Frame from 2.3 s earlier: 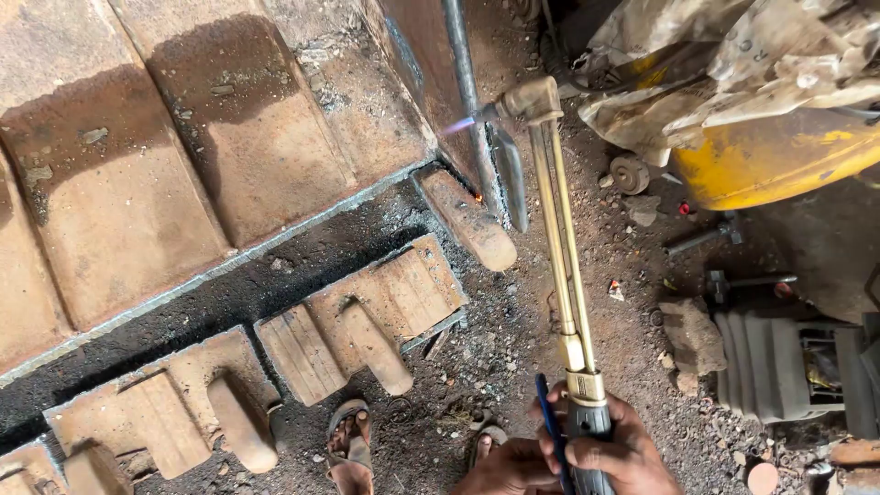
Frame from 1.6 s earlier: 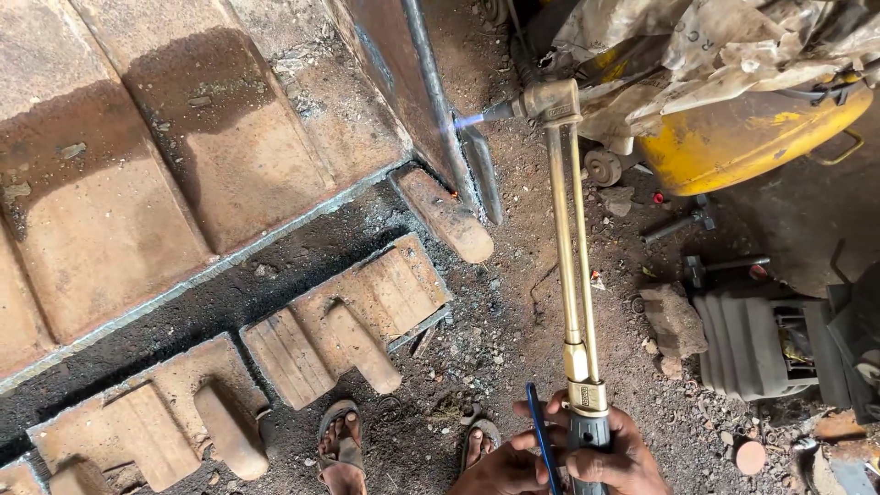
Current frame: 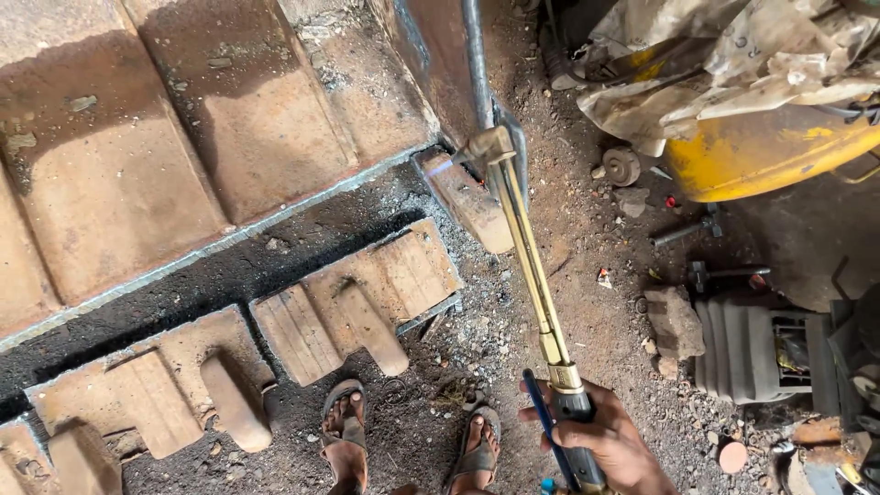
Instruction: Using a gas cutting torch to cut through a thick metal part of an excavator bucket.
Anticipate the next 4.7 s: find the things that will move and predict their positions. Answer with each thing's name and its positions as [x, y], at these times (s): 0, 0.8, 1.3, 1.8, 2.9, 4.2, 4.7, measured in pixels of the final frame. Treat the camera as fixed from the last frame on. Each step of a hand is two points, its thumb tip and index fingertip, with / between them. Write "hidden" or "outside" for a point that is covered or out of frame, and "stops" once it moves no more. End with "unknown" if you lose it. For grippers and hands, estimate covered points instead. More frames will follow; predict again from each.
brass gas cutting torch: [551, 337] [633, 224] [626, 188] [671, 127] [586, 107] [570, 124] [577, 126]
right hand: [553, 429]/[543, 390] [582, 290]/[574, 253] [601, 256]/[585, 255] [655, 184]/[644, 179] [616, 151]/[586, 147] [588, 177]/[578, 169] [592, 186]/[588, 181]

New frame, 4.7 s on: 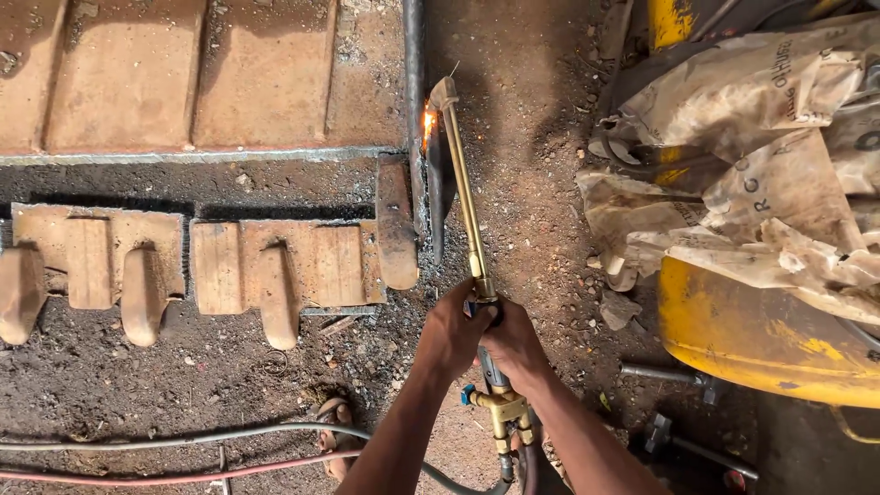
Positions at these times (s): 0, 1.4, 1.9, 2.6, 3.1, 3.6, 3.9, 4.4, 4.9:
brass gas cutting torch: [478, 260] [475, 262] [477, 263] [476, 262] [549, 281] [568, 282] [560, 283] [556, 282] [493, 289]
left hand: [491, 308]/[482, 289] [488, 313]/[480, 300] [488, 313]/[469, 287] [483, 311]/[456, 283] [495, 408]/[512, 407] [505, 399]/[503, 431] [504, 401]/[500, 430] [503, 397]/[508, 428] [469, 391]/[477, 420]
right hand: [463, 326]/[468, 319] [459, 327]/[459, 320] [460, 326]/[457, 314] [462, 325]/[457, 314] [536, 386]/[509, 310] [555, 392]/[519, 311] [549, 391]/[519, 314] [543, 389]/[516, 313] [496, 375]/[499, 341]

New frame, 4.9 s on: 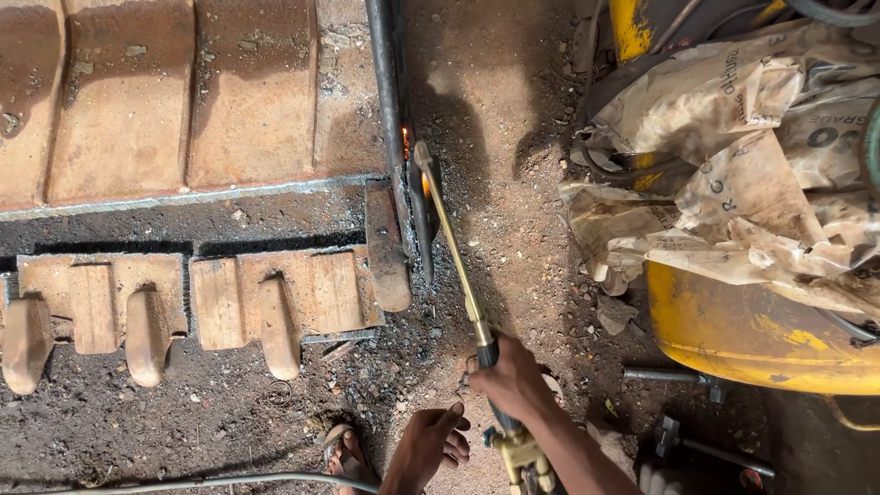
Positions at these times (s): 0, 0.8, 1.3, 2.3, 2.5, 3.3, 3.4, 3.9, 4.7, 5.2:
brass gas cutting torch: [472, 301] [517, 322] [525, 311] [520, 307] [520, 305] [465, 270] stops
left hand: [457, 404]/[467, 433] [489, 425]/[501, 440] [488, 457]/[496, 462] [492, 464]/[492, 456] [491, 462]/[490, 449] [480, 312]/[464, 302] [479, 312]/[467, 301] [478, 310]/[468, 303] [473, 307]/[456, 294] [474, 304]/[448, 289]
right hand: [480, 384]/[481, 351] [518, 421]/[493, 363] [517, 408]/[500, 375] [512, 403]/[500, 370] [510, 398]/[499, 369] [455, 332]/[456, 327] [454, 329]/[454, 324] [453, 327]/[452, 320] [453, 324]/[450, 317] [454, 321]/[447, 310]

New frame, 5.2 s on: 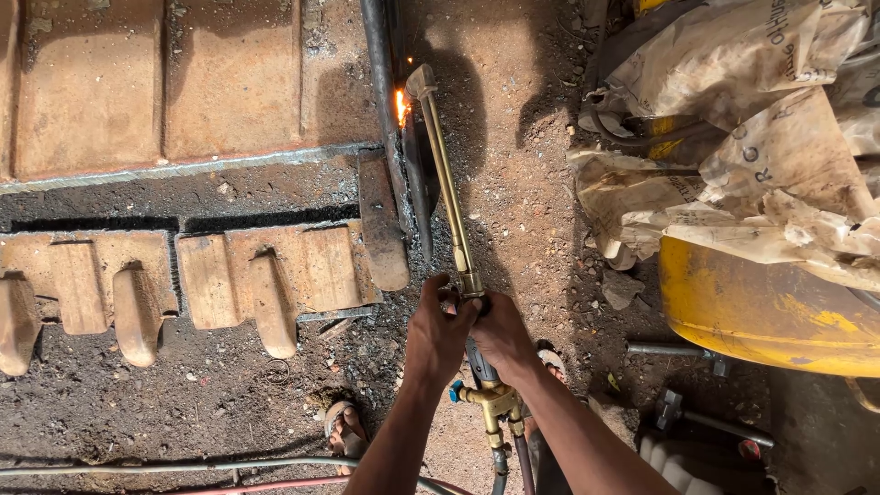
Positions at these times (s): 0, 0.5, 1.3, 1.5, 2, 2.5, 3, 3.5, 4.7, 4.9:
left hand: [473, 300]/[445, 280] [473, 298]/[445, 278] [474, 295]/[460, 284] [475, 292]/[465, 286] [477, 285]/[460, 270] [482, 287]/[425, 243] [481, 290]/[396, 228] [482, 288]/[393, 225] stops
right hand: [452, 316]/[444, 302] [455, 313]/[447, 303] [460, 309]/[451, 305] [457, 310]/[454, 305] [449, 309]/[455, 307] [451, 310]/[458, 312] [452, 310]/[456, 309] stops

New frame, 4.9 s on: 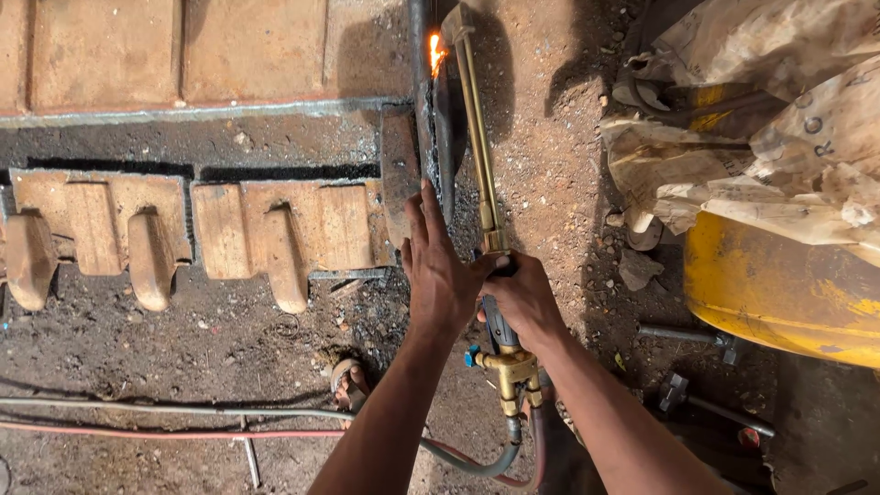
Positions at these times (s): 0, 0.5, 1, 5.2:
left hand: [501, 259]/[416, 184] [495, 260]/[416, 186] [499, 259]/[419, 184] [417, 392]/[396, 373]

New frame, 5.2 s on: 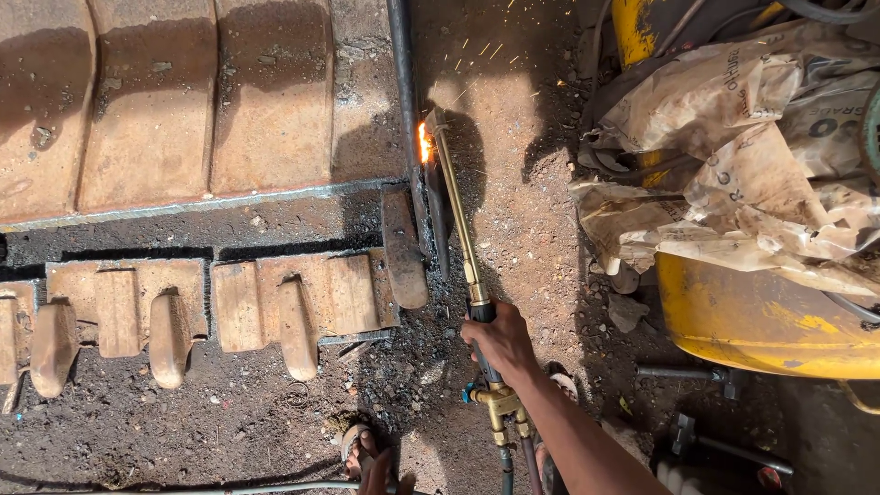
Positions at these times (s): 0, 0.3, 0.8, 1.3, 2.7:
left hand: [416, 450]/[395, 433] [455, 326]/[435, 306] [483, 300]/[467, 290] [484, 299]/[474, 292] [483, 302]/[464, 287]
right hand: [465, 334]/[471, 327] [460, 327]/[469, 324] [460, 308]/[460, 316] [455, 310]/[457, 314] [452, 312]/[455, 317]

